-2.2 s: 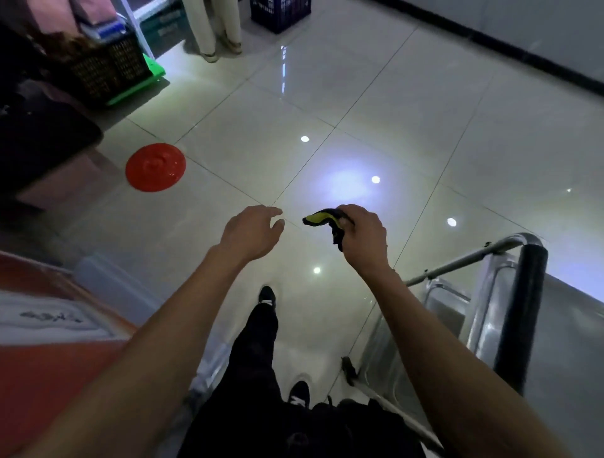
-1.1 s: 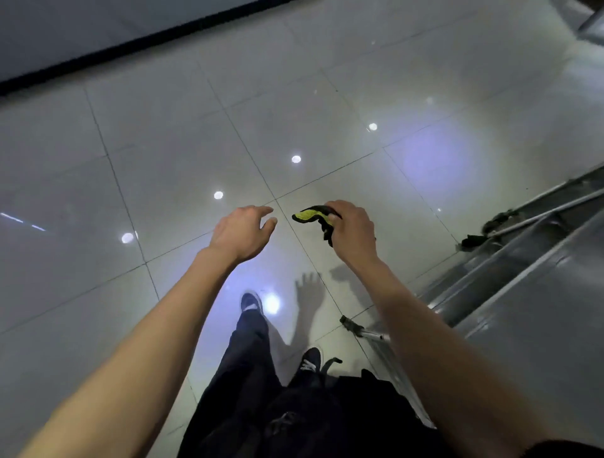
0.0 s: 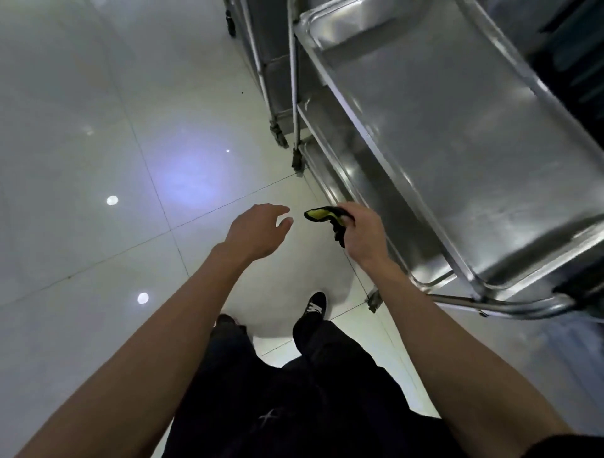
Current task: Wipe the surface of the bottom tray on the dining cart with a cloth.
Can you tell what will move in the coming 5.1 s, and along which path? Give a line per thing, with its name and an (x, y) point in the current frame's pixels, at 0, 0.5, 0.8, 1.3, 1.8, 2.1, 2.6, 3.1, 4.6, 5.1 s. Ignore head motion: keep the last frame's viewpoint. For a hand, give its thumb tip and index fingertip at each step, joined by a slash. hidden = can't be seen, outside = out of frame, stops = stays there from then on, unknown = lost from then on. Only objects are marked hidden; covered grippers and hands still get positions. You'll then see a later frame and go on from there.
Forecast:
black and yellow cleaning cloth: (332, 218) (307, 203) (292, 186) (309, 173) (324, 151) (340, 158) (355, 161) (355, 159) (340, 127) (373, 181)
left hand: (290, 216)/(288, 207) (243, 179)/(250, 174) (248, 162)/(257, 159) (276, 139)/(286, 135) (298, 129)/(309, 125) (312, 144)/(324, 141) (324, 139)/(328, 140) (317, 127)/(319, 126) (316, 123)/(316, 123) (326, 139)/(320, 139)
right hand: (346, 217)/(334, 215) (318, 208)/(314, 198) (302, 193)/(297, 183) (317, 180)/(316, 169) (328, 158)/(328, 149) (344, 164)/(348, 155) (352, 161)/(361, 158) (347, 155)/(357, 152) (334, 127)/(337, 121) (366, 181)/(375, 175)

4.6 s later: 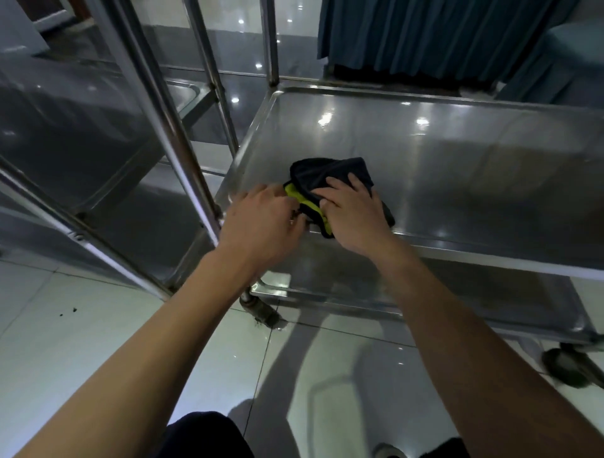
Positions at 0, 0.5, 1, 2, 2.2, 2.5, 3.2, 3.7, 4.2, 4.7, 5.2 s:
black and yellow cleaning cloth: (332, 189) (481, 208) (458, 202) (273, 163) (316, 165) (423, 174) (358, 160) (308, 151) (457, 190) (459, 202) (494, 199)
left hand: (301, 211)/(292, 216) (344, 221)/(325, 235) (331, 224)/(318, 236) (316, 219)/(284, 228) (317, 218)/(283, 230) (326, 200)/(312, 200) (333, 203)/(319, 190) (333, 206)/(319, 188) (332, 208)/(318, 190) (350, 211)/(349, 209) (463, 214)/(462, 207)
right hand: (325, 196)/(312, 187) (476, 217)/(463, 200) (442, 206)/(433, 190) (260, 169)/(246, 165) (303, 167)/(290, 161) (408, 178)/(400, 170) (342, 163)/(333, 154) (296, 154)/(285, 147) (444, 193)/(435, 182) (445, 205)/(438, 193) (481, 205)/(468, 192)

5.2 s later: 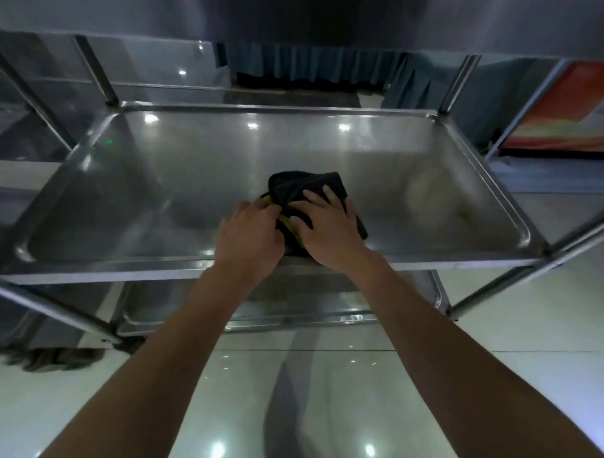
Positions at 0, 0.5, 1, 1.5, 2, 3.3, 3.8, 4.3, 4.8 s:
black and yellow cleaning cloth: (309, 206) (331, 212) (380, 212) (487, 212) (450, 213) (394, 187) (323, 183) (463, 183) (437, 228)
left hand: (271, 226)/(276, 217) (281, 231)/(276, 226) (313, 235)/(309, 226) (332, 240)/(328, 239) (332, 239)/(329, 239) (326, 233)/(316, 236) (327, 233)/(315, 234) (330, 235)/(317, 238) (331, 239)/(321, 238)
right hand: (294, 214)/(289, 201) (318, 220)/(310, 206) (366, 220)/(359, 204) (480, 219)/(470, 206) (438, 218)/(429, 204) (380, 195)/(373, 180) (314, 189)/(304, 181) (453, 185)/(447, 178) (436, 233)/(442, 243)

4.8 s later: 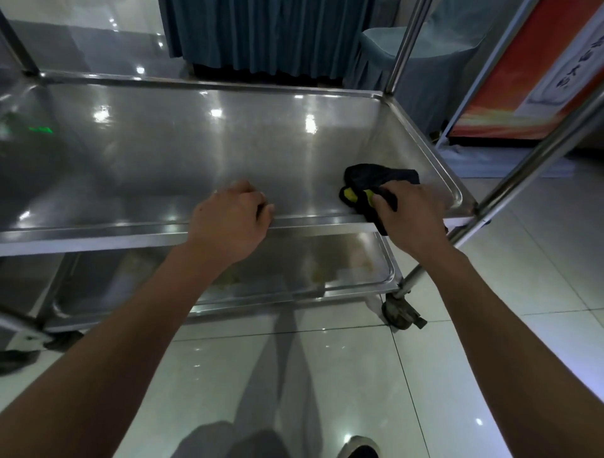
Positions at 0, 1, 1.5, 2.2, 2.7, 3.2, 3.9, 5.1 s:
black and yellow cleaning cloth: (376, 191) (327, 321) (317, 300) (289, 274) (288, 272) (305, 269) (368, 260) (322, 251)
left hand: (270, 202)/(263, 205) (267, 313)/(269, 300) (255, 319)/(258, 302) (261, 294)/(263, 290) (264, 298)/(262, 304) (268, 290)/(266, 287) (272, 291)/(273, 291) (268, 278)/(267, 276)
right hand: (375, 194)/(382, 205) (334, 306)/(327, 305) (329, 284)/(322, 287) (291, 282)/(288, 267) (278, 282)/(274, 265) (297, 279)/(295, 266) (361, 268)/(361, 255) (317, 257)/(315, 246)

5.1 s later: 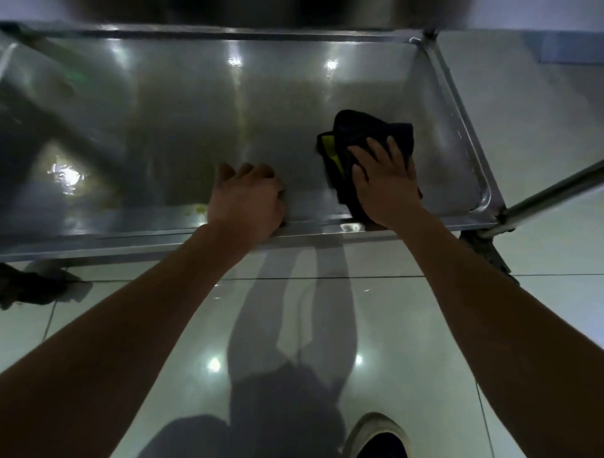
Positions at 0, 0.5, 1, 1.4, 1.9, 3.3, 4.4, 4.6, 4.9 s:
black and yellow cleaning cloth: (366, 159) (433, 145) (249, 128) (289, 123) (438, 120) (346, 151) (250, 184) (185, 183) (65, 179)
left hand: (274, 197)/(273, 194) (273, 201)/(276, 196) (265, 202)/(275, 184) (268, 199)/(260, 192) (261, 203)/(263, 198) (235, 216)/(232, 204) outside outside outside
right hand: (358, 167)/(354, 151) (416, 146)/(417, 132) (236, 137)/(224, 127) (280, 129)/(271, 117) (425, 120)/(423, 107) (331, 155)/(328, 139) (234, 206)/(240, 180) (166, 206)/(174, 178) (47, 205)/(47, 177)

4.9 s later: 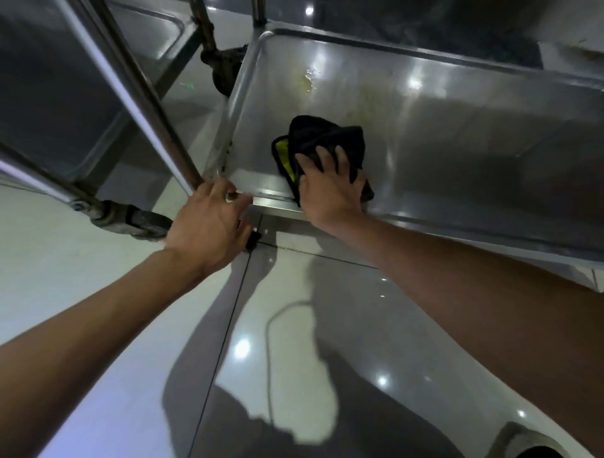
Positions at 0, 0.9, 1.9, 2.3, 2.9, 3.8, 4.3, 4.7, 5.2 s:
black and yellow cleaning cloth: (320, 159) (353, 158) (429, 144) (284, 115) (328, 112) (480, 149) (275, 124) (260, 141) (309, 173)
left hand: (246, 222)/(243, 202) (315, 188)/(303, 179) (286, 177)/(280, 160) (278, 182)/(279, 158) (295, 181)/(280, 164) (324, 168)/(312, 159) (256, 177)/(243, 172) (257, 193)/(246, 193) (288, 214)/(269, 208)
right hand: (304, 177)/(300, 154) (343, 173)/(340, 155) (412, 150)/(413, 135) (268, 120)/(264, 104) (316, 116)/(312, 102) (462, 151)/(461, 138) (257, 131)/(252, 117) (246, 148)/(236, 136) (305, 189)/(289, 176)

